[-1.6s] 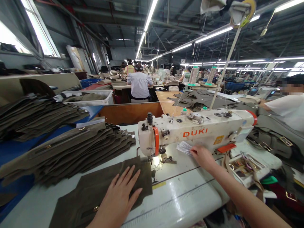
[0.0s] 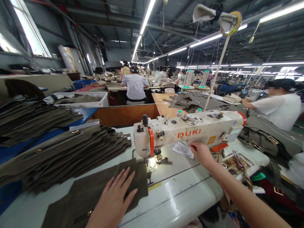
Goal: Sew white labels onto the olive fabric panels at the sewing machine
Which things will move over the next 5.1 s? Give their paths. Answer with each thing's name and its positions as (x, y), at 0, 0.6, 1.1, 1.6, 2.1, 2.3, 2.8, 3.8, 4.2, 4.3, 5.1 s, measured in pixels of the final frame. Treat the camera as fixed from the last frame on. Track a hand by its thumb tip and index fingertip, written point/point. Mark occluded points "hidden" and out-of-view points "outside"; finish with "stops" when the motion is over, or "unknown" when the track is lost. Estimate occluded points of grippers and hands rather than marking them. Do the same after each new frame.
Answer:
olive fabric panel: (95, 196) (97, 204) (98, 203) (97, 203) (97, 202) (97, 203) (97, 202) (107, 193) (106, 190) (106, 190) (108, 189)
white label: (191, 148) (144, 190) (142, 178) (134, 175) (137, 176) (136, 176) (135, 177) (134, 171) (135, 170) (135, 170) (135, 167)
left hand: (134, 190)/(135, 172) (136, 191)/(143, 188) (138, 182)/(142, 185) (140, 181)/(144, 183) (140, 182)/(145, 181) (140, 183)/(145, 182) (139, 184)/(147, 181) (144, 178)/(150, 170) (145, 178)/(151, 169) stops
right hand: (192, 147)/(189, 149) (151, 185)/(147, 190) (148, 213)/(141, 197) (147, 214)/(141, 197) (147, 214)/(141, 196) (147, 214)/(141, 196) (150, 197)/(143, 192) (151, 173)/(150, 175) stops

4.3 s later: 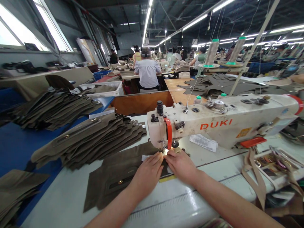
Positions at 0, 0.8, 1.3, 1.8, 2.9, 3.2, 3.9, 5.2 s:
olive fabric panel: (125, 174) (127, 172) (117, 194) (99, 224) (71, 136) stops
white label: (151, 157) (151, 155) (147, 168) (135, 210) (102, 113) stops
olive fabric panel: (12, 188) (12, 188) (12, 188) (12, 188) outside outside outside (116, 183)
left hand: (161, 165)/(166, 157) (160, 163)/(165, 156) (152, 182)/(159, 169) outside/(103, 214) outside outside outside (153, 177)/(154, 162)
right hand: (167, 160)/(166, 162) (167, 160)/(167, 163) (168, 166)/(167, 170) (167, 173)/(164, 176) (167, 177)/(164, 176) (167, 179)/(164, 176) (166, 178)/(164, 176) (206, 143)/(202, 144)

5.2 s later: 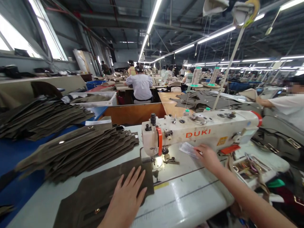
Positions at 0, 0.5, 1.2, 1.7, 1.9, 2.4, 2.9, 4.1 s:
olive fabric panel: (105, 196) (105, 190) (98, 202) (93, 211) (98, 206) (102, 202) (106, 199) (106, 197)
white label: hidden (192, 150) (176, 180) (142, 182) (144, 181) (147, 179) (141, 174) (142, 175)
left hand: (143, 188)/(145, 172) (142, 188)/(144, 172) (148, 194)/(157, 180) (135, 183)/(142, 183) (137, 182)/(143, 182) (145, 183)/(148, 184) (145, 179)/(150, 180) (142, 186)/(152, 179)
right hand: (194, 152)/(191, 153) (195, 152)/(194, 155) (177, 176)/(176, 181) (153, 189)/(148, 189) (152, 213)/(145, 193) (152, 223)/(145, 200) (153, 221)/(145, 199) outside/(146, 199)

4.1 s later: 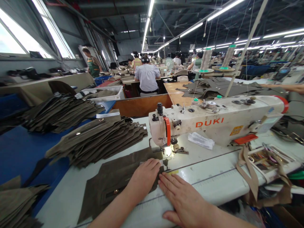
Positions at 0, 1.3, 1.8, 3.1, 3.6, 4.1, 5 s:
olive fabric panel: (120, 182) (125, 177) (129, 172) (129, 169) (116, 193) (21, 132) (75, 137)
white label: (152, 163) (152, 159) (153, 154) (153, 151) (144, 170) (126, 148) (102, 118)
olive fabric panel: (13, 199) (13, 199) (13, 199) (13, 199) (13, 199) (13, 199) outside
left hand: (153, 172)/(161, 166) (159, 167)/(163, 160) (160, 162)/(164, 156) (157, 159)/(161, 152) (131, 197)/(129, 173) outside outside
right hand: (164, 221)/(157, 184) (166, 162)/(164, 162) (167, 158)/(166, 159) (168, 159)/(167, 162) (168, 164)/(167, 168) (167, 166)/(165, 170) (167, 173)/(165, 169)

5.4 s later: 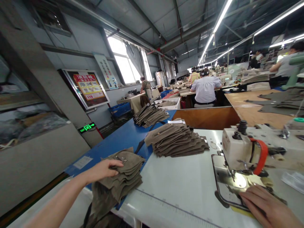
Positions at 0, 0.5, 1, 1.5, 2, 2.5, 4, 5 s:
olive fabric panel: (120, 165) (120, 164) (123, 159) (123, 138) (181, 184) (184, 184) (187, 173) (187, 172)
left hand: (118, 173)/(124, 168) (122, 166)/(121, 170) (119, 158)/(116, 161) (108, 135)/(108, 134) (212, 202)/(218, 208) (218, 192)/(218, 176) (222, 189)/(221, 172) (221, 188)/(221, 173)
right hand: (244, 203)/(239, 196) (245, 204)/(239, 197) (244, 202)/(238, 196) (243, 201)/(239, 197) (244, 196)/(236, 196) (238, 224)/(225, 211) outside outside

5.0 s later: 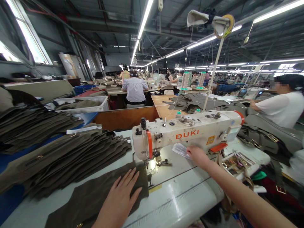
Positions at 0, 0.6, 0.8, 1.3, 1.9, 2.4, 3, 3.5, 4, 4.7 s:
olive fabric panel: (97, 199) (97, 209) (95, 210) (98, 209) (98, 209) (97, 210) (98, 209) (103, 202) (105, 195) (108, 195)
white label: (184, 151) (176, 161) (154, 184) (135, 183) (135, 179) (135, 180) (134, 182) (135, 177) (137, 173) (137, 172)
left hand: (138, 189)/(140, 173) (143, 192)/(147, 175) (151, 191)/(159, 181) (134, 185)/(140, 184) (140, 184)/(144, 187) (140, 185)/(144, 186) (142, 189)/(147, 185) (143, 187)/(148, 175) (145, 181)/(150, 171) (145, 180)/(149, 170)
right hand: (189, 152)/(187, 155) (182, 163)/(180, 167) (159, 186)/(157, 193) (157, 190)/(150, 191) (150, 210)/(143, 200) (150, 210)/(143, 199) (151, 191)/(146, 189) (151, 178)/(149, 178) (152, 174)/(151, 176) (152, 175)/(151, 176)

